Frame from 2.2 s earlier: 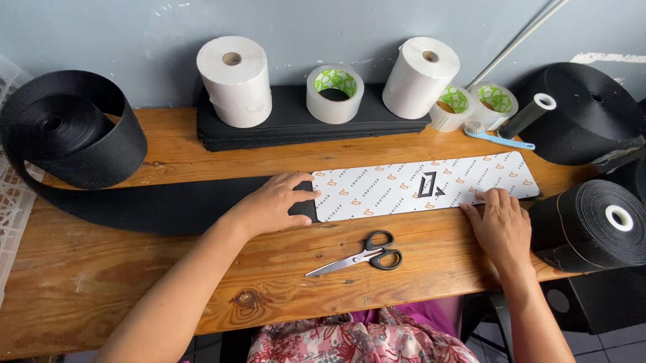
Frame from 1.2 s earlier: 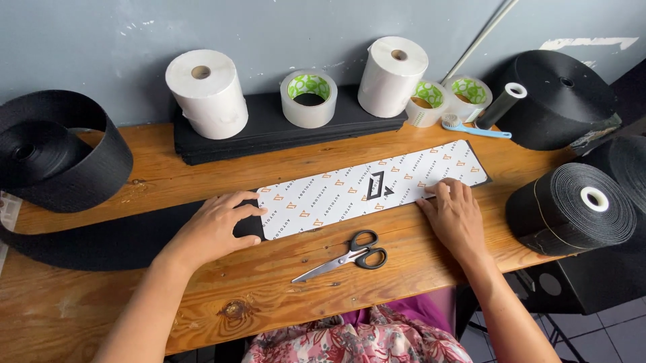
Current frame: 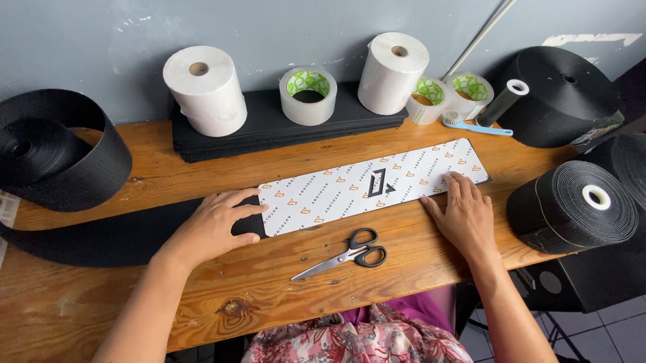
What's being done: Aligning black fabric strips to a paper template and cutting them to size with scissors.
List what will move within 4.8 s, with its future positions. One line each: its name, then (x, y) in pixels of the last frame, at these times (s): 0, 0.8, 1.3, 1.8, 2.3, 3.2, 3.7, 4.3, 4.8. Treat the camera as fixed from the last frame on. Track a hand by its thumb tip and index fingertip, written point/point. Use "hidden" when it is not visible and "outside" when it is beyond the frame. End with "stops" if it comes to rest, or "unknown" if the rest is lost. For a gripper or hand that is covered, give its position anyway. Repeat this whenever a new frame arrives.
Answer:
right hand: (423, 199)/(446, 178) (423, 198)/(446, 178) (423, 198)/(446, 177) (435, 189)/(460, 176) (436, 187)/(467, 174) (437, 185)/(465, 176) (437, 186)/(463, 175) (435, 186)/(463, 173) (435, 189)/(463, 180)

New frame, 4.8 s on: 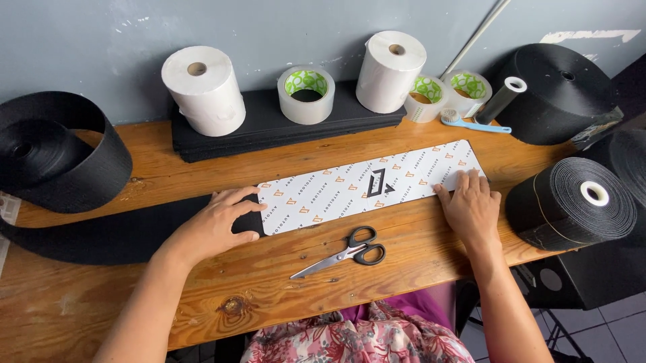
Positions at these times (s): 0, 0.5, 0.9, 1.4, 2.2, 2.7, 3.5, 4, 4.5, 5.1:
white printed paper template: (373, 187) (388, 182) (402, 179) (403, 180) (402, 181) (403, 181) (402, 181) (426, 176) (430, 175) (432, 174)
black fabric strip unwinding from its roll: (156, 227) (171, 223) (184, 219) (187, 220) (184, 220) (184, 220) (185, 221) (212, 212) stops
left hand: (257, 236)/(257, 213) (276, 232)/(280, 209) (289, 226)/(295, 204) (290, 226)/(295, 204) (290, 226)/(294, 204) (291, 226)/(293, 205) (291, 227)/(294, 204) (323, 218)/(326, 196) (320, 210)/(328, 196) (329, 219)/(328, 196)
right hand: (434, 187)/(462, 178) (439, 179)/(479, 176) (458, 181)/(432, 163) (413, 188)/(413, 171) (397, 188)/(396, 172) (391, 197)/(367, 178) (364, 208)/(328, 189) (394, 199)/(356, 182) (398, 200)/(362, 181) (400, 200)/(362, 181)

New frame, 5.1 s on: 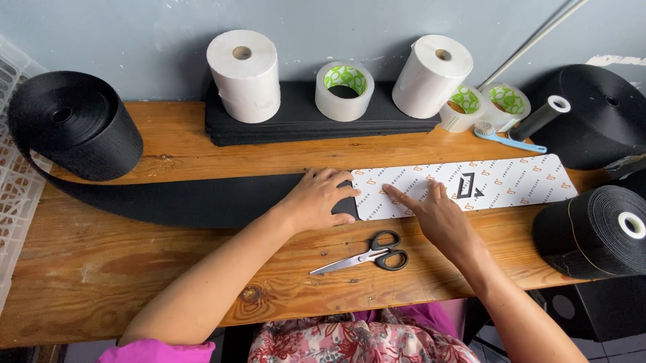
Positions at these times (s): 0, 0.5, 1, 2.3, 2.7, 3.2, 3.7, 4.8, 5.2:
left hand: (354, 220)/(353, 197) (364, 221)/(356, 196) (363, 219)/(356, 198) (364, 219)/(359, 198) (361, 218)/(359, 198) (349, 217)/(356, 195) (350, 198)/(357, 189) (355, 178)/(352, 181) (359, 184)/(356, 180)

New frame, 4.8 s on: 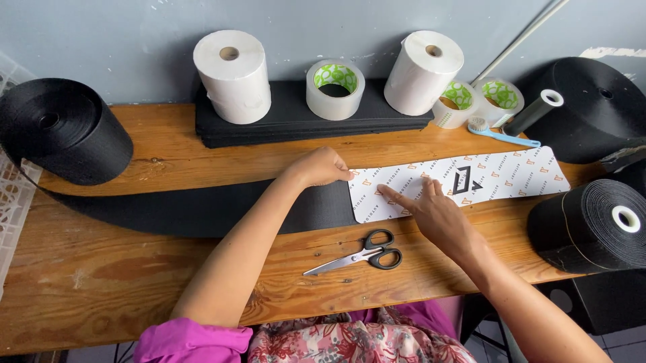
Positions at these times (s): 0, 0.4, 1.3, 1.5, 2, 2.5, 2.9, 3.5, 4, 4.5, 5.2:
black-handled scissors: (361, 255) (361, 255) (361, 255) (361, 255) (361, 255) (361, 255) (361, 255) (360, 257) (385, 262) (380, 287) (364, 246)
left hand: (347, 177)/(344, 180) (351, 183)/(348, 179) (353, 187)/(351, 178) (352, 187)/(351, 178) stops
right hand: (423, 207)/(385, 185) (422, 206)/(384, 185) (423, 205)/(385, 186) (423, 206)/(385, 186) (422, 207)/(382, 184) (469, 198)/(458, 178) (469, 192)/(465, 173) (382, 259)/(379, 237) (405, 278)/(406, 270) (402, 307)/(384, 330) (383, 260)/(370, 290)

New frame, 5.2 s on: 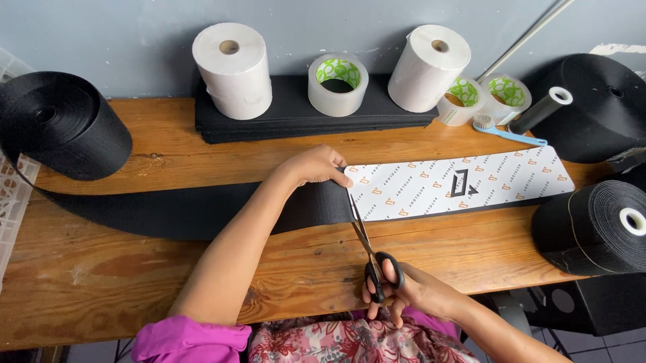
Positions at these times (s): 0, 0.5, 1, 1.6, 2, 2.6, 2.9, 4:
white printed paper template: (458, 184) (459, 183) (438, 179) (396, 177) (386, 174) (378, 174) stops
black fabric strip unwinding from its roll: (219, 209) (220, 208) (195, 213) (158, 224) (146, 225) (138, 228) (136, 227) (131, 230)
black-handled scissors: (367, 247) (367, 245) (365, 278) (366, 236) stops
left hand: (350, 187)/(350, 173) (350, 186)/(351, 178) (326, 179)/(328, 172) (282, 180)/(282, 170) (272, 179)/(274, 173) (262, 177)/(263, 171) (259, 176)/(259, 170) (256, 169)/(253, 166)
right hand: (387, 262)/(373, 292) (384, 259)/(370, 290) (370, 301)/(389, 306) (416, 216)/(416, 202) (500, 143)/(504, 165) (483, 153)/(490, 168) stops

